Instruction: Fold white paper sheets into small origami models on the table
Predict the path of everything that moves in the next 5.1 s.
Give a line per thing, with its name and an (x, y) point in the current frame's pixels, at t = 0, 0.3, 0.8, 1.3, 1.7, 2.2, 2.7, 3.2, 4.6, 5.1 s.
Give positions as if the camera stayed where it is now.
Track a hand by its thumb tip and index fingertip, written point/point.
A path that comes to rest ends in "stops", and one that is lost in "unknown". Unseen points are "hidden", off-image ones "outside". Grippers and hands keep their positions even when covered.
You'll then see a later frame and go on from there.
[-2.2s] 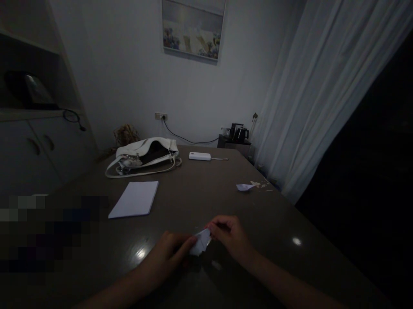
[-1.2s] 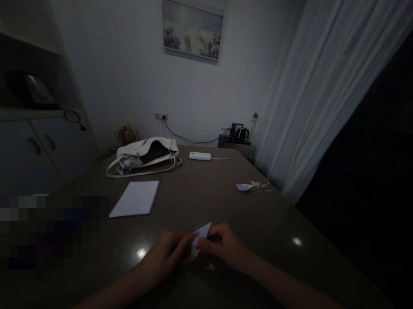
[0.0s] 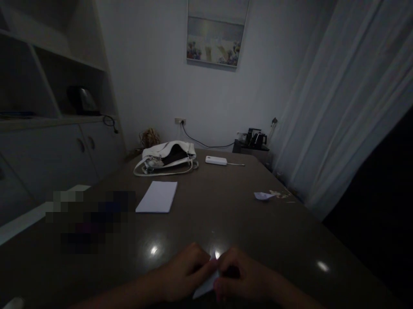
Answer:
small folded white paper: (208, 283) (207, 279) (214, 243) (216, 232) (216, 230) (216, 203) stops
left hand: (221, 262)/(210, 287) (216, 246)/(208, 275) (217, 241)/(216, 267) (215, 235)/(210, 254) (213, 233)/(207, 250) (215, 202)/(217, 200) (214, 201)/(216, 198) (213, 203)/(216, 199) (216, 207)/(216, 198) (217, 208)/(216, 200)
right hand: (215, 287)/(218, 301) (212, 283)/(218, 298) (218, 244)/(220, 262) (219, 233)/(218, 248) (218, 232)/(216, 243) (218, 203)/(218, 211) (218, 199)/(216, 204) (219, 199)/(216, 203) (216, 198)/(215, 203) (213, 199)/(215, 205)

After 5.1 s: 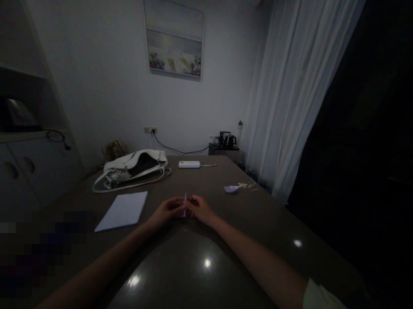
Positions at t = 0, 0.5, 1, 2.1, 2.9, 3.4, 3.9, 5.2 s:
left hand: (187, 208)/(188, 201) (187, 208)/(188, 202) (187, 207)/(188, 203) (183, 206)/(184, 200) (185, 206)/(180, 203) (182, 203)/(177, 194) (181, 200)/(180, 202) (184, 201)/(183, 203)
right hand: (183, 201)/(187, 206) (184, 201)/(187, 207) (185, 202)/(187, 206) (188, 202)/(185, 199) (188, 202)/(184, 198) (181, 206)/(185, 210) stops

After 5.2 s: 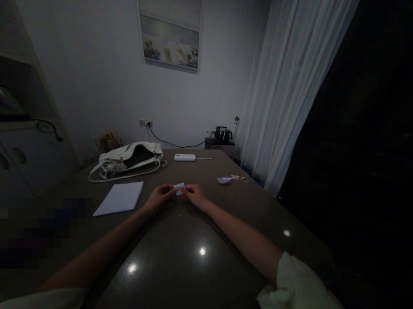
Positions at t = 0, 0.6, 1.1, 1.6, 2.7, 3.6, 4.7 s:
small folded white paper: (180, 189) (180, 191) (181, 188) (181, 188) (187, 171) (177, 193) (175, 187)
left hand: (178, 189)/(178, 192) (180, 190)/(178, 195) (180, 189)/(177, 198) (180, 189)/(176, 199) (244, 269)/(243, 292) (175, 192)/(174, 196) (174, 190)/(173, 197)
right hand: (180, 190)/(181, 198) (179, 192)/(184, 197) (179, 190)/(183, 196) (179, 191)/(184, 195) (185, 174)/(186, 179) (177, 190)/(179, 192) (175, 194)/(177, 196)

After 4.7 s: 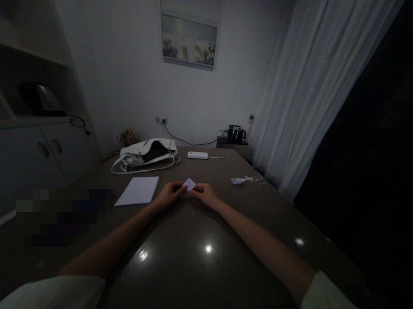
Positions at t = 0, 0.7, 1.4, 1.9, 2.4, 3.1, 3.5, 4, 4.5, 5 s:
left hand: (188, 187)/(186, 194) (188, 186)/(187, 189) (189, 188)/(187, 191) (185, 185)/(184, 186) (185, 185)/(183, 186) (185, 182)/(183, 183) (188, 190)/(184, 190) (188, 190)/(184, 189) (189, 190)/(188, 189) (189, 192)/(188, 192)
right hand: (189, 192)/(190, 193) (190, 188)/(189, 188) (191, 188)/(192, 189) (198, 184)/(197, 185) (191, 188)/(191, 186) (195, 185)/(195, 184) (195, 185)/(195, 185) (190, 190)/(190, 187) (190, 190)/(189, 190) (190, 191)/(190, 192)

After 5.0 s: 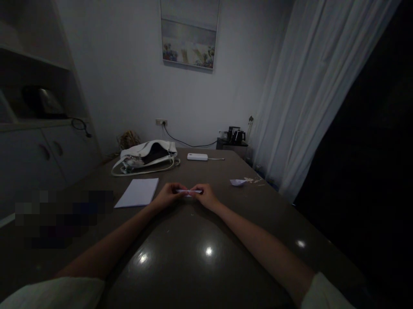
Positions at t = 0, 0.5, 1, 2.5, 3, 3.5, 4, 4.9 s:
right hand: (189, 192)/(189, 193) (188, 193)/(189, 194) (189, 192)/(191, 195) (194, 183)/(192, 189) (190, 190)/(191, 193) (193, 185)/(192, 192) (192, 185)/(191, 191) (187, 196)/(187, 195)

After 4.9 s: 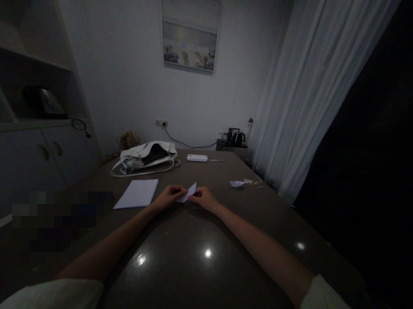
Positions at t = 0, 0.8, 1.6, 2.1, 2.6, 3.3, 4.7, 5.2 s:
right hand: (187, 197)/(187, 196) (186, 199)/(187, 201) (185, 200)/(187, 202) (187, 194)/(189, 195) (188, 192)/(189, 193) (188, 192)/(189, 193) (189, 191)/(188, 192) (192, 189)/(190, 193)

